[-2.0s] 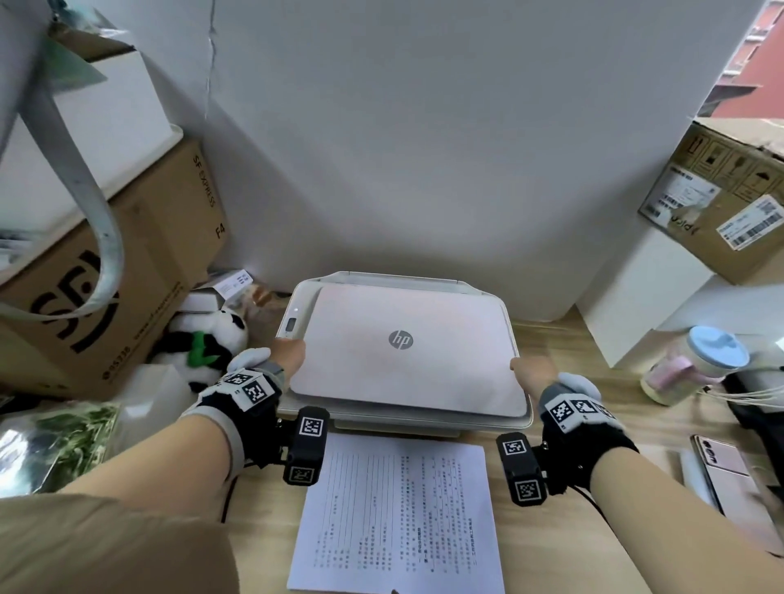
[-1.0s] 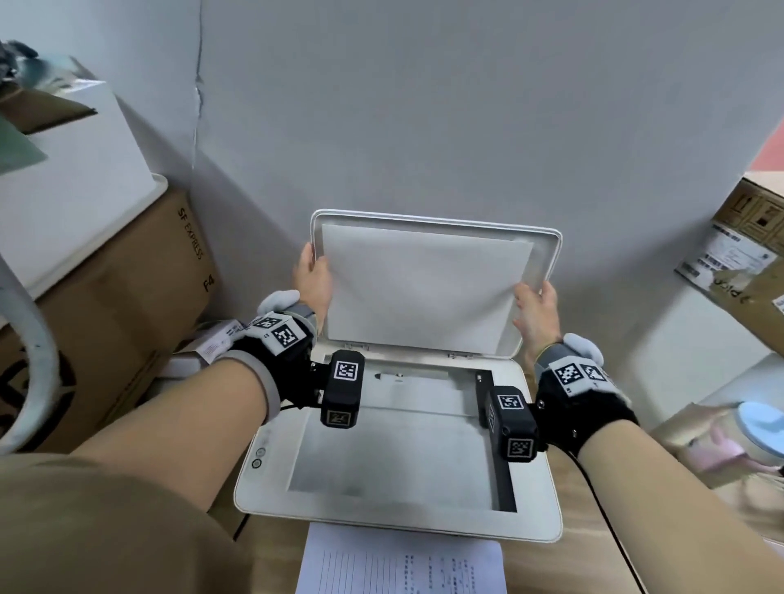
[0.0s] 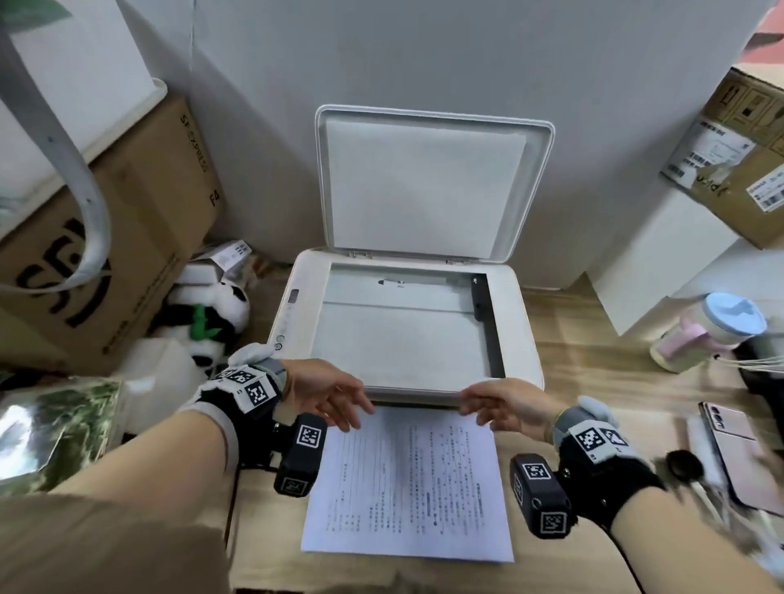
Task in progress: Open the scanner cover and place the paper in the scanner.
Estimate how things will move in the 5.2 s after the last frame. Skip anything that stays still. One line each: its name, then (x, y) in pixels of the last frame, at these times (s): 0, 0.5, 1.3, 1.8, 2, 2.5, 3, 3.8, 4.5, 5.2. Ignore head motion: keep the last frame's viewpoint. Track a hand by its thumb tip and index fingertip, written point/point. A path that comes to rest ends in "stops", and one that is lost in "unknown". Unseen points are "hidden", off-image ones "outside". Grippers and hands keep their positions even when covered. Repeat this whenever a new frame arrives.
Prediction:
printed sheet with text and blank lines: (409, 481) (410, 474) (409, 477) (406, 480) (405, 473) (441, 385) (432, 228) (407, 315) (407, 313) (409, 309)
left hand: (363, 383)/(369, 411) (327, 430)/(327, 431) (324, 439)/(313, 436) (312, 448)/(311, 437) (320, 448)/(318, 442) (356, 353)/(340, 362) (281, 175)/(319, 213) (327, 325)/(322, 320) (364, 332)/(347, 296) (364, 306)/(344, 273)
right hand: (468, 389)/(457, 400) (485, 444)/(491, 455) (488, 451)/(493, 448) (477, 449)/(493, 428) (489, 448)/(483, 437) (543, 346)/(536, 348) (601, 202)/(560, 214) (488, 346)/(487, 342) (457, 343)/(472, 311) (467, 321)/(479, 297)

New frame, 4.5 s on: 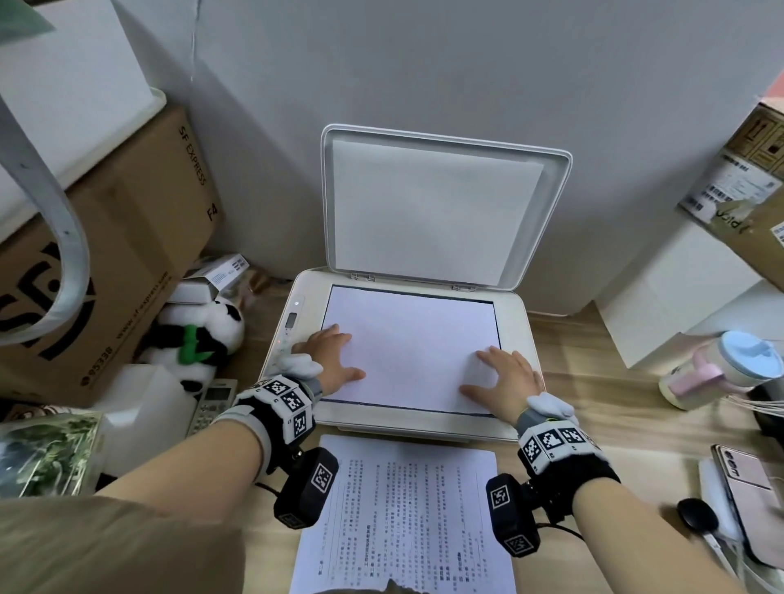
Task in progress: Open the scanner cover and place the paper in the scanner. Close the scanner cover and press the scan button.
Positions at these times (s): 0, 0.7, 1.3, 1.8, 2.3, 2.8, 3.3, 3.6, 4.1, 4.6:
white HP scanner cover: (435, 209) (435, 209) (433, 218) (419, 321) (416, 350) stops
left hand: (364, 368)/(347, 328) (365, 341)/(346, 304) (314, 209)/(324, 203) (297, 296)/(303, 297) (273, 338)/(272, 349) (275, 334)/(272, 341) (267, 364)/(267, 368) (265, 383)/(250, 369) (264, 401)/(246, 381) (265, 400)/(246, 382)
right hand: (462, 384)/(478, 349) (474, 361)/(487, 335) (522, 328)/(519, 318) (554, 342)/(555, 354) (542, 383)/(541, 383) (552, 390)/(545, 386) (552, 408)/(543, 394) (547, 419)/(540, 398) stops

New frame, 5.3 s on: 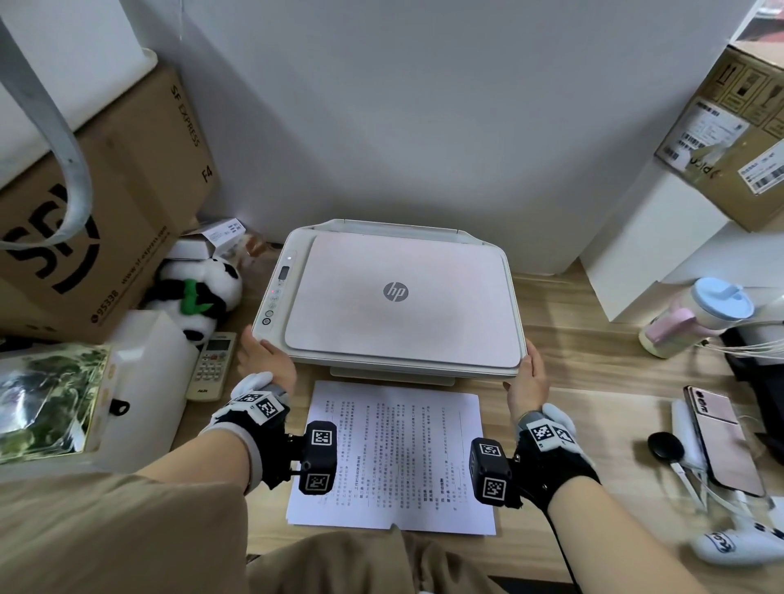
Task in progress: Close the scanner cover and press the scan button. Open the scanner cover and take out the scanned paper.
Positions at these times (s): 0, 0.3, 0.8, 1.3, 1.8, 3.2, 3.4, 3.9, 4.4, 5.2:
white HP scanner cover: (402, 298) (402, 298) (402, 298) (402, 297) (401, 293) (415, 161) stops
printed sheet with text and blank lines: hidden hidden hidden hidden hidden (414, 249) (419, 230) (415, 252) (409, 305) (600, 316)
left hand: (259, 340)/(246, 326) (258, 340)/(245, 327) (281, 305)/(284, 294) (281, 313)/(284, 317) (284, 294)/(286, 314) (318, 220)/(328, 219) (342, 269)/(339, 272) (330, 271)/(337, 254) (325, 313)/(328, 301) (387, 381)/(390, 406)
right hand: (525, 359)/(520, 340) (524, 359)/(519, 340) (523, 358)/(518, 339) (524, 355)/(519, 332) (534, 336)/(521, 327) (493, 284)/(490, 278) (502, 269)/(496, 258) (513, 285)/(505, 275) (492, 335)/(487, 334) (587, 410)/(580, 403)

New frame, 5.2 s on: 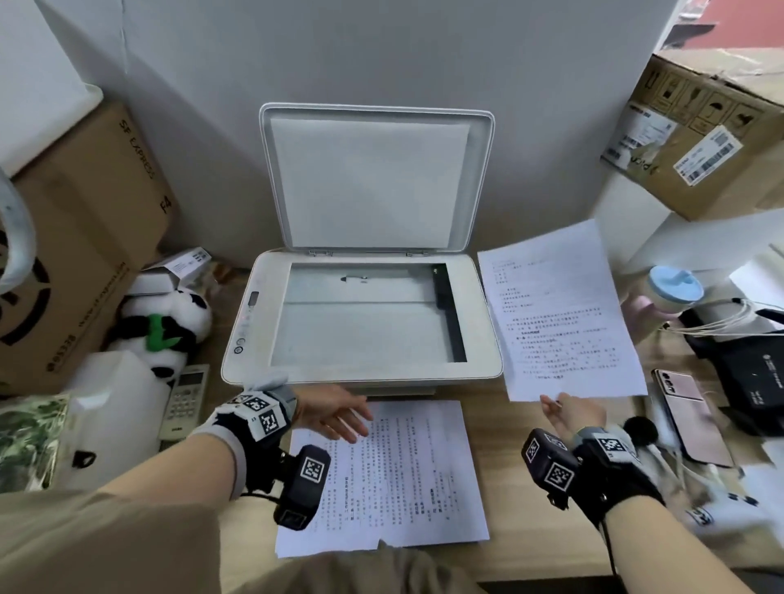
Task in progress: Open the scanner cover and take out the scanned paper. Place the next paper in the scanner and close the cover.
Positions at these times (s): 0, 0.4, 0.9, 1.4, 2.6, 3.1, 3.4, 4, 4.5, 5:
printed sheet with text and blank lines: (557, 314) (541, 380) (507, 384) stops
printed sheet with dense text: (382, 474) (382, 474) (382, 474) (382, 474) (386, 473) (398, 478) (420, 419) (378, 226) (360, 299) (364, 304)
left hand: (367, 396)/(372, 421) (329, 418)/(335, 428) (323, 420)/(325, 427) (299, 424)/(299, 425) (298, 435)/(292, 438) (311, 450)/(308, 441) (330, 391)/(315, 402) (245, 194)/(269, 208) (278, 328)/(279, 322) (288, 333)/(283, 318)
right hand: (563, 402)/(556, 395) (538, 443)/(540, 437) (520, 473)/(524, 474) (494, 444)/(485, 450) (457, 430)/(463, 439) (487, 428)/(479, 431) (516, 379)/(523, 388) (512, 218)/(491, 221) (456, 329)/(450, 320) (452, 329)/(452, 326)

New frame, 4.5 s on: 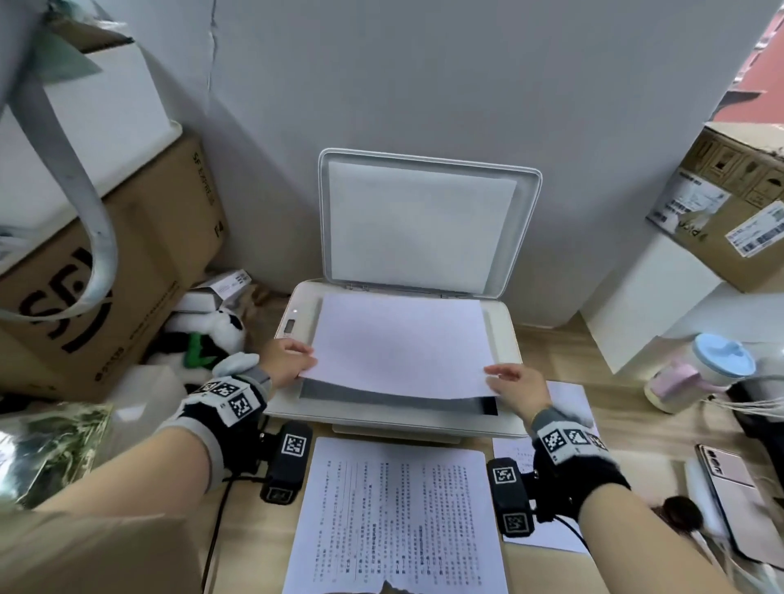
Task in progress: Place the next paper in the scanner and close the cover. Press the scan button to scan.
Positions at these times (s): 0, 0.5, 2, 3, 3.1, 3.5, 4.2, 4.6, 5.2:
white HP scanner cover: (421, 225) (421, 225) (421, 225) (412, 307) (410, 317) (407, 348) stops
left hand: (313, 361)/(314, 356) (321, 366)/(317, 350) (354, 316)/(332, 294) (300, 293)/(311, 286) (304, 306)/(307, 301) (306, 356)/(299, 351) (279, 342)/(275, 344) (281, 341)/(277, 344) (262, 378)/(264, 361)
right hand: (490, 382)/(483, 372) (485, 381)/(485, 378) (483, 346)/(499, 324) (564, 323)/(531, 332) (555, 327)/(533, 342) (520, 376)/(519, 382) (516, 376)/(518, 379) (519, 379)/(517, 378) (537, 404)/(527, 396)

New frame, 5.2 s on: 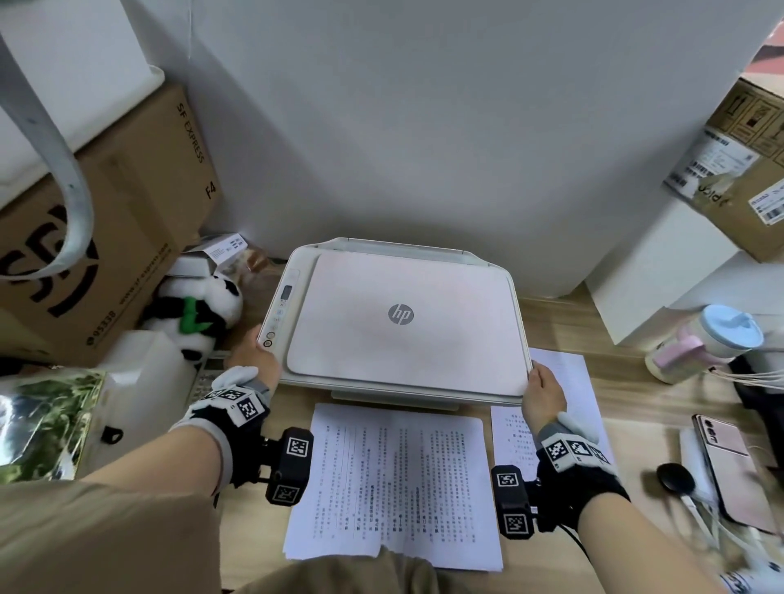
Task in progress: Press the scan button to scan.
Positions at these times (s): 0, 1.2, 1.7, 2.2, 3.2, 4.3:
white HP scanner cover: (407, 320) (407, 320) (407, 320) (407, 320) (407, 320) (429, 206)
left hand: (259, 343)/(261, 327) (260, 367)/(247, 337) (261, 364)/(248, 337) (261, 363)/(249, 337) (262, 336)/(251, 317) (289, 180)/(319, 188)
right hand: (538, 372)/(527, 364) (535, 381)/(528, 364) (534, 380)/(527, 363) (535, 384)/(528, 365) (536, 382)/(527, 363) (521, 319)/(506, 314)

